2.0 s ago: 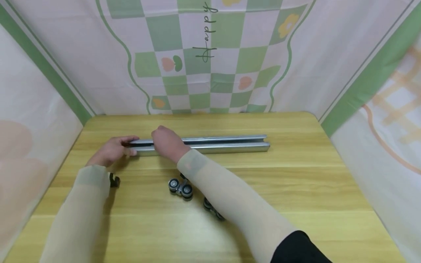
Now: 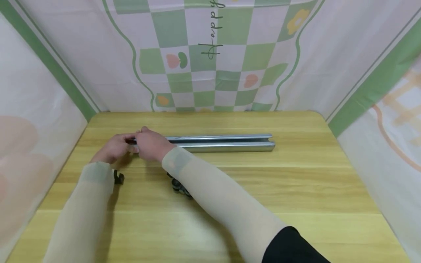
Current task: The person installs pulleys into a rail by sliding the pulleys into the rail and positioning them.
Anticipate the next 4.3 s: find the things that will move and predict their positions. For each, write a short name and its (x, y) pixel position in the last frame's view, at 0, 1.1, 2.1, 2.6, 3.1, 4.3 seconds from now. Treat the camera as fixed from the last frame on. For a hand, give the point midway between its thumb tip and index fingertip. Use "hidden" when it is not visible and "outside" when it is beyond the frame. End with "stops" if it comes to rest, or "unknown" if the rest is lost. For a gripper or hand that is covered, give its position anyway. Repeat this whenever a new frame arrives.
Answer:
right hand: (145, 146) (143, 145) (187, 145) (203, 147) (221, 152) (234, 171)

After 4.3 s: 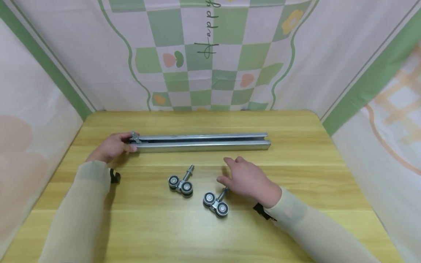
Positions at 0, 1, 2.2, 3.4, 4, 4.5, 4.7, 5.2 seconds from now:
metal four-wheel pulley with bolt: (216, 203) (217, 203) (222, 201) (222, 201) (222, 200) (226, 193) (227, 192) (229, 186)
right hand: (230, 169) (230, 191) (229, 187) (228, 187) (229, 185) (232, 178) (234, 176) (237, 171)

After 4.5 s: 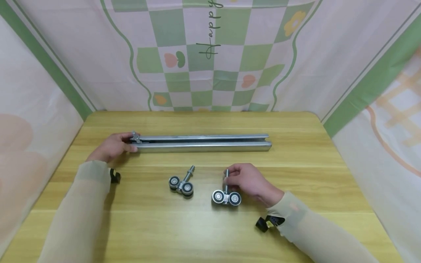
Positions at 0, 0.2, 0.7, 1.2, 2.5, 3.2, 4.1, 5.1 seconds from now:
metal four-wheel pulley with bolt: (226, 194) (228, 193) (229, 187) (231, 183) (231, 186) (231, 186) (246, 179) (280, 159)
right hand: (233, 179) (234, 177) (238, 172) (240, 172) (242, 179) (243, 178) (260, 169) (299, 148)

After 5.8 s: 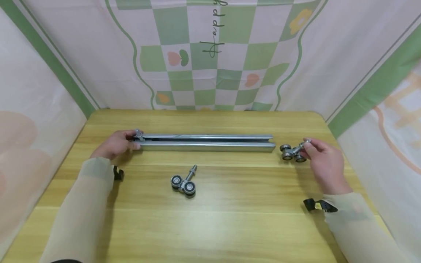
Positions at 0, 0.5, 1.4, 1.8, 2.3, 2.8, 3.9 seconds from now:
metal four-wheel pulley with bolt: (294, 152) (293, 149) (289, 144) (285, 145) (283, 144) stops
right hand: (313, 140) (311, 137) (306, 133) (300, 133) (298, 133) stops

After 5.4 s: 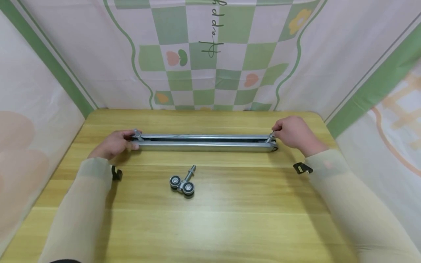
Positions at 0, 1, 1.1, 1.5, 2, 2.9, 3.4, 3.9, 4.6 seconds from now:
metal four-wheel pulley with bolt: (271, 140) (252, 138) (250, 138) (244, 138) (233, 138) (218, 139) (210, 138) (203, 139) (203, 137)
right hand: (281, 133) (263, 130) (261, 130) (255, 130) (243, 131) (227, 131) (223, 133) (217, 133) (213, 131)

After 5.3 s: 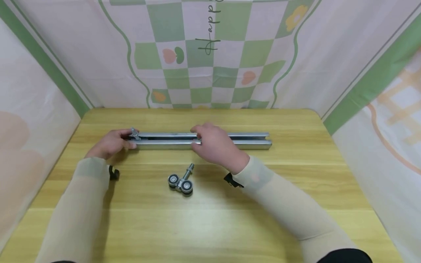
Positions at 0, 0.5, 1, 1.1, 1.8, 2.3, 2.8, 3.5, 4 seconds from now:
metal four-wheel pulley with bolt: (181, 183) (181, 183) (180, 183) (181, 183) (197, 188) (204, 189) (207, 188) (207, 189) (210, 189)
right hand: (200, 139) (193, 163) (195, 173) (196, 174) (206, 175) (212, 178) (213, 175) (214, 175) (217, 174)

